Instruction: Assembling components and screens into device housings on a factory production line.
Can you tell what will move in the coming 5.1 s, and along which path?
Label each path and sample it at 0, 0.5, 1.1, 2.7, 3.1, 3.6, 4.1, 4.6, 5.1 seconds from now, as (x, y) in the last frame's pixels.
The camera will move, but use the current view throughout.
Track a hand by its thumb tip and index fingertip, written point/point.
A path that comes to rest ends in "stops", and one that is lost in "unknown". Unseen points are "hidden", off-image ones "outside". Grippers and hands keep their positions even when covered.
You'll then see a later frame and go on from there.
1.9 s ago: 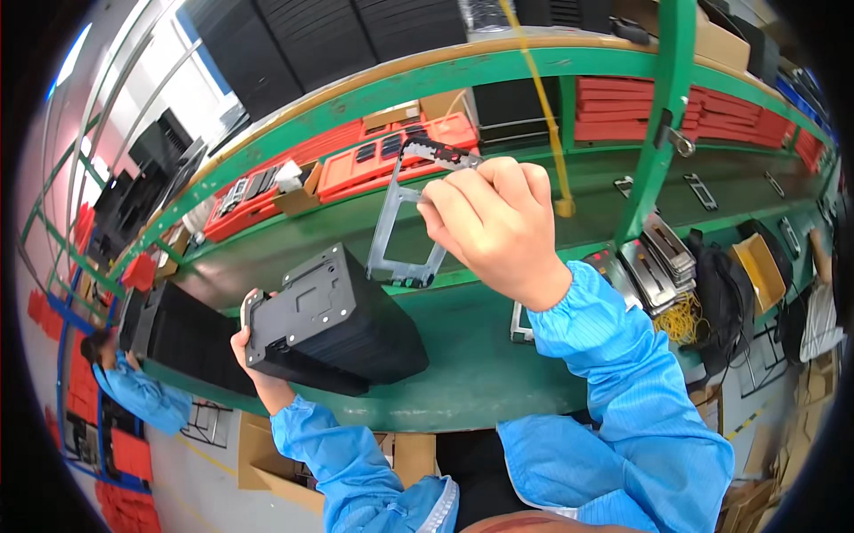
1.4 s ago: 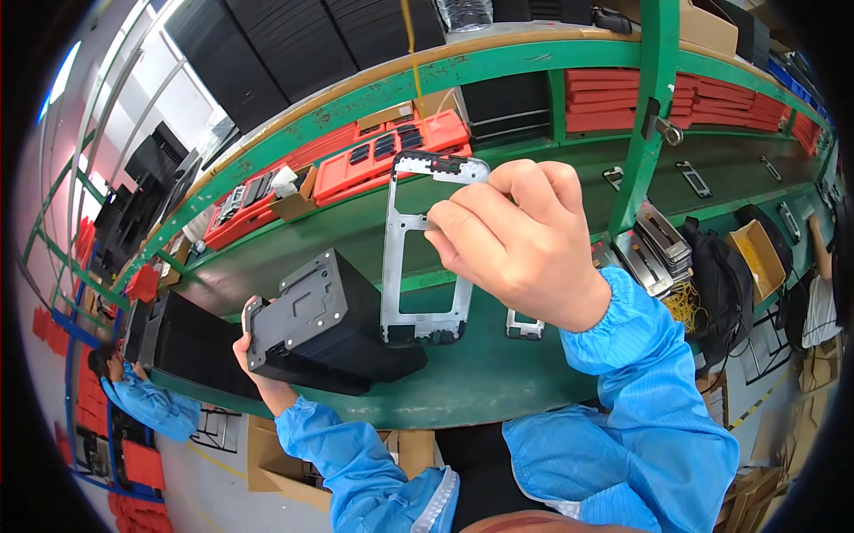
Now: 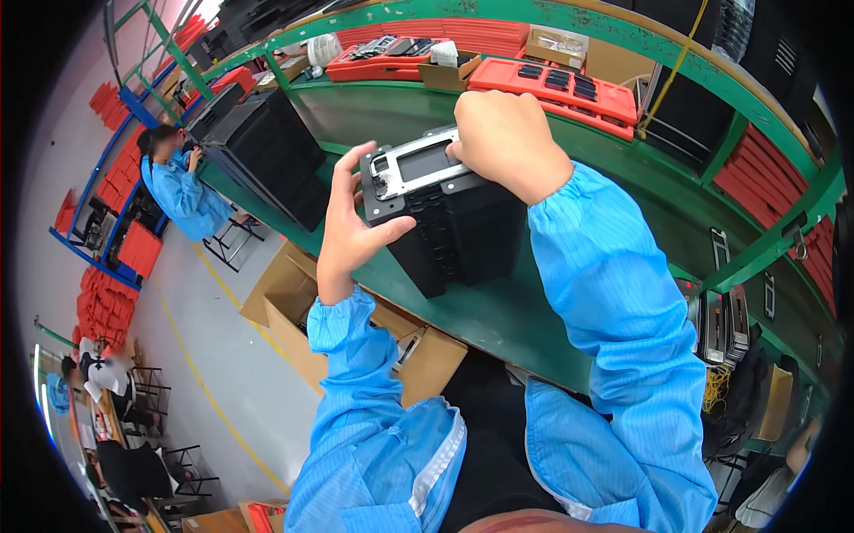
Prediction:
stack of black fixture trays: (460, 233) (460, 233) (461, 225) (528, 215) stops
silver phone midframe: (430, 163) (441, 158) (455, 164) (490, 146) (490, 146) (490, 146) (490, 146) (490, 146) hidden
phone screen panel: hidden hidden hidden (550, 311) (549, 288) (530, 311) (496, 108) (545, 136) (540, 144)
black fixture tray: (427, 180) (427, 180) (444, 176) (560, 155) stops
left hand: (413, 218)/(374, 147) (410, 226)/(392, 167) (445, 277)/(431, 251) (550, 354)/(558, 306) (526, 313)/(548, 307) (483, 316)/(524, 321) (451, 145)/(432, 72) (522, 164)/(515, 92) (512, 176)/(508, 96)
right hand: (460, 145)/(476, 135) (465, 151)/(479, 100) (521, 158)/(485, 164) (616, 307)/(615, 306) (624, 270)/(627, 262) (537, 383)/(517, 358) (605, 219)/(621, 170) (582, 205)/(602, 148) (577, 212)/(589, 162)

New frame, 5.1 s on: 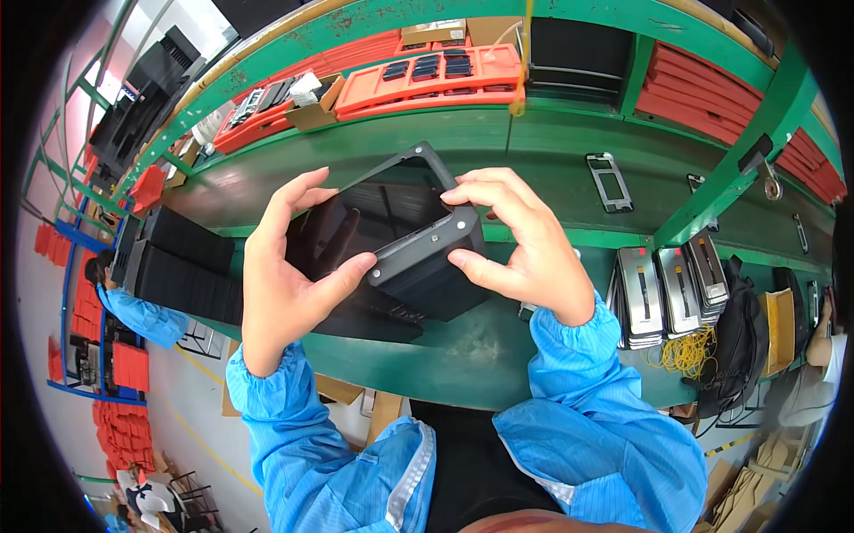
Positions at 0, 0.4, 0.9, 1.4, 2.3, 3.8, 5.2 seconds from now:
silver phone midframe: (528, 309) (528, 309) (528, 309) (528, 309) (528, 309) (528, 309) (558, 283)
phone screen panel: (371, 220) (369, 219) (371, 221) (378, 228) (367, 236) (336, 287) hidden
black fixture tray: (384, 231) (384, 231) (384, 231) (384, 231) (371, 246) (297, 327) (297, 327)
tweezers on yellow cord: (514, 117) (514, 117) (514, 117) (514, 117) (409, 351) hidden (550, 173)
left hand: (365, 260)/(325, 171) (362, 262)/(326, 183) (362, 269)/(325, 193) (307, 297)/(302, 240) (353, 321)/(320, 228) (370, 321)/(333, 299) (386, 336)/(388, 324)
right hand: (457, 264)/(451, 199) (460, 267)/(452, 205) (460, 265)/(451, 206) (465, 254)/(463, 203) (406, 363)/(403, 349) (592, 273)/(594, 251) (572, 274)/(578, 262)

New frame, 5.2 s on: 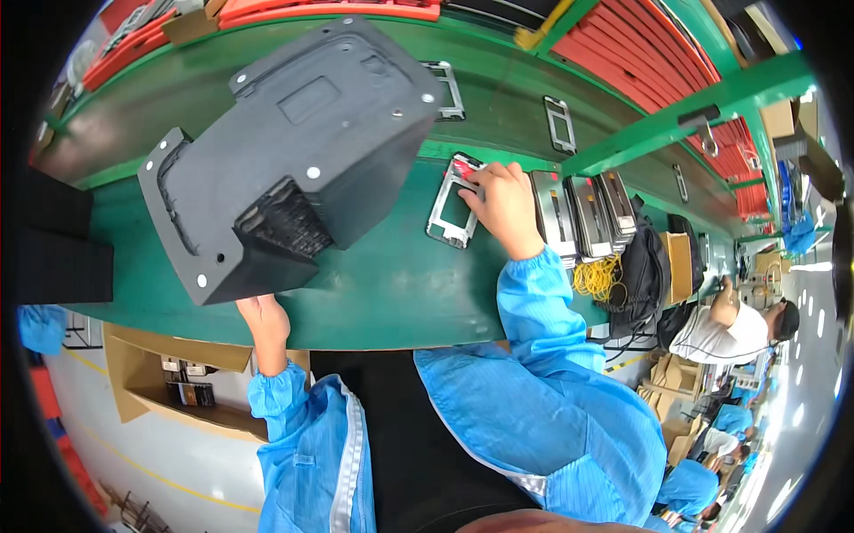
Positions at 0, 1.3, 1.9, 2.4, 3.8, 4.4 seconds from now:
silver phone midframe: (456, 201) (255, 139) (277, 129) stops
phone screen panel: hidden hidden (551, 206) (460, 256) (391, 284) (314, 290)
left hand: (257, 277)/(257, 261) (273, 244)/(183, 137) (244, 361)/(255, 307) (454, 286)/(464, 265) (366, 315)/(407, 266) (294, 467)/(263, 186)
right hand: (468, 193)/(475, 181) (328, 101)/(351, 87) (544, 227)/(555, 205) (491, 310)/(494, 287) (474, 174)/(480, 170) (420, 301)/(355, 262)

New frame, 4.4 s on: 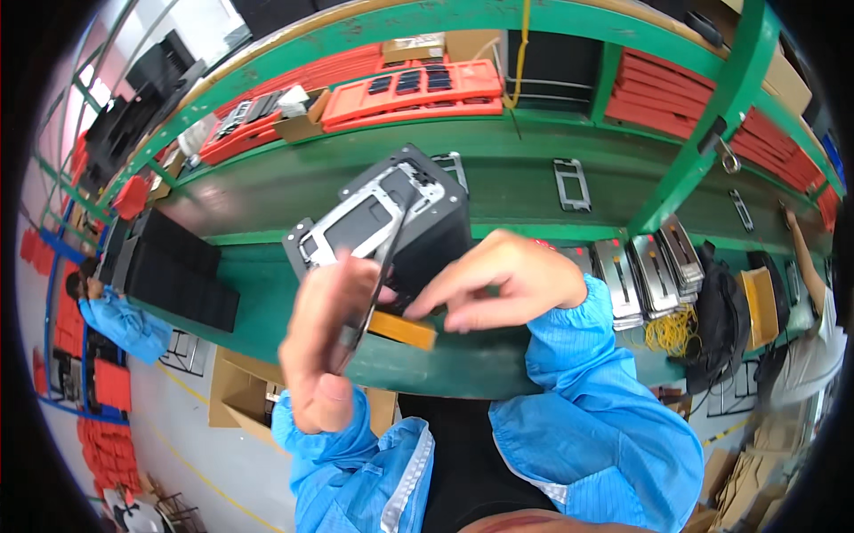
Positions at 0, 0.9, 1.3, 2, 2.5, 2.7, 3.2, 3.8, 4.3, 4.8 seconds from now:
silver phone midframe: (451, 173) (451, 173) (451, 173) (451, 173) (451, 173) (451, 173) (451, 173) (451, 173) (451, 173) (387, 183)
phone screen panel: (374, 286) (365, 205) (377, 207) (382, 213) (373, 222) (371, 221) (372, 224) (358, 189) (327, 311) (332, 288)
black fixture tray: (376, 223) (376, 223) (376, 223) (376, 223) (379, 230) (378, 230) (375, 233) (359, 199) (330, 297) (332, 291)
tweezers on yellow cord: (512, 112) (512, 112) (512, 112) (512, 112) (533, 140) (509, 167) (397, 316) (437, 217) (574, 215) (574, 215)
left hand: (338, 360)/(356, 243) (364, 235)/(310, 164) (380, 239)/(330, 158) (370, 249)/(326, 171) (321, 285)/(314, 228) (335, 291)/(318, 228) (361, 311)/(329, 222) (305, 249)/(316, 201) (346, 330)/(309, 304) (350, 327)/(309, 299)
right hand: (461, 328)/(414, 295) (444, 242)/(436, 142) (445, 243)/(432, 177) (443, 245)/(429, 189) (500, 166)/(507, 135) (520, 148)/(518, 147) (420, 307)/(386, 308) (476, 215)/(444, 203) (520, 210)/(524, 206) (389, 171)/(388, 166)

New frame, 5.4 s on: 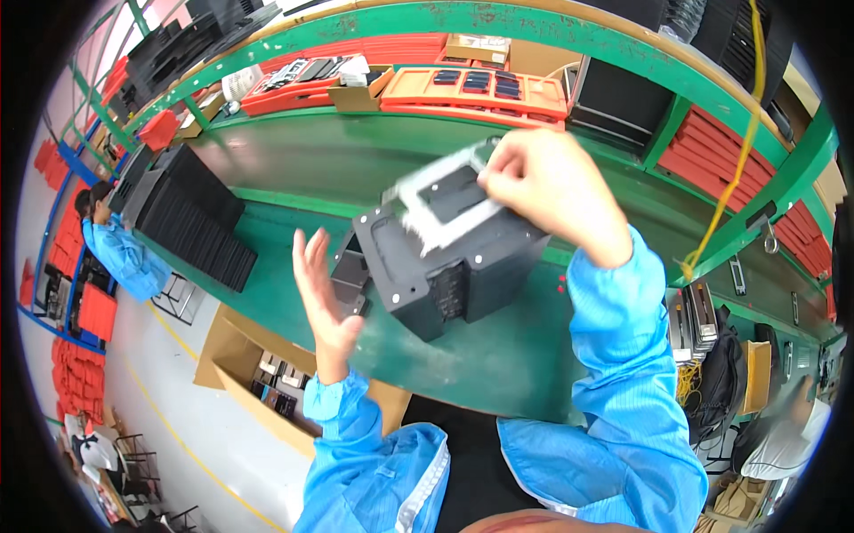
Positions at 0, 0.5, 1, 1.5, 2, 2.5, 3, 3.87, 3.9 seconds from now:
silver phone midframe: (456, 195) (443, 224) (460, 225) stops
silver phone midframe: hidden hidden (535, 204) (584, 284) (593, 294) stops
phone screen panel: hidden hidden hidden (600, 318) (556, 397) (552, 378) (515, 361) (503, 348) (497, 350)
left hand: (379, 310)/(302, 234) (418, 303)/(390, 203) (359, 350)/(325, 308) (421, 361)/(430, 337) (527, 397)/(531, 395) (551, 412)/(550, 349) (524, 398)/(513, 344) (506, 379)/(510, 337) (499, 381)/(506, 340)
right hand: (495, 173)/(503, 171) (480, 187)/(499, 189) (539, 192)/(539, 189) (592, 258)/(597, 253) (529, 443)/(564, 401) (574, 379)/(573, 361) (536, 365)/(531, 359) (580, 275)/(581, 276) (578, 275)/(579, 276)

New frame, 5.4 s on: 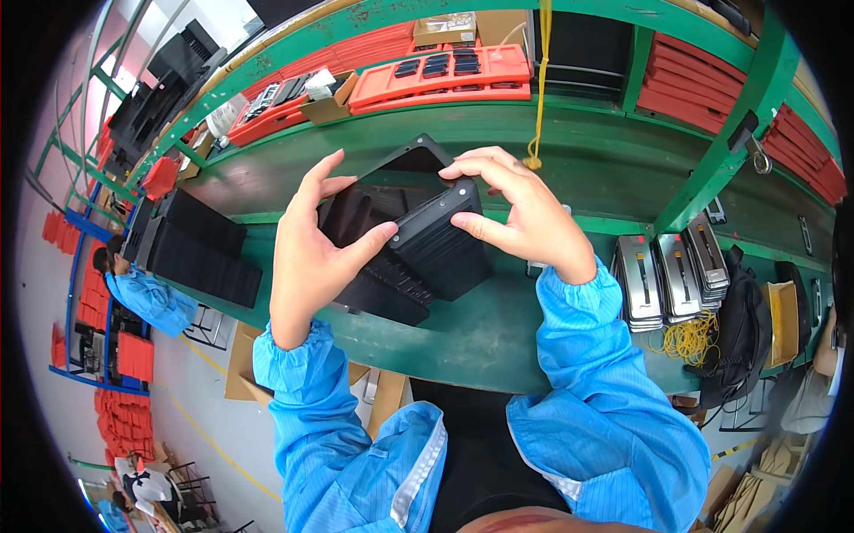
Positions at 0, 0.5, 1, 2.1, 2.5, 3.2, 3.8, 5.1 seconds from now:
silver phone midframe: (536, 266) (536, 266) (536, 266) (536, 266) (536, 266) (551, 243) (541, 237) (377, 213)
phone screen panel: (384, 204) (387, 204) (387, 204) (381, 202) (354, 253) (333, 296) (327, 294) (320, 291)
black fixture tray: (398, 216) (398, 216) (398, 216) (380, 214) (323, 279) (335, 299) (330, 298) (323, 298)
tweezers on yellow cord: (531, 165) (531, 165) (531, 165) (400, 287) (547, 164) (544, 150) (544, 150) hidden
left hand: (387, 227)/(342, 153) (388, 232)/(344, 163) (345, 258)/(325, 205) (350, 264)/(332, 208) (312, 261)/(301, 249) (347, 296)/(315, 278) (343, 294)/(320, 276) (300, 297)/(270, 223)
right hand: (460, 226)/(449, 176) (459, 227)/(448, 177) (480, 219)/(475, 179) (411, 262)/(412, 280) (555, 142)/(535, 151) (555, 227)/(556, 222) (559, 227)/(564, 221) (420, 201)/(428, 188)

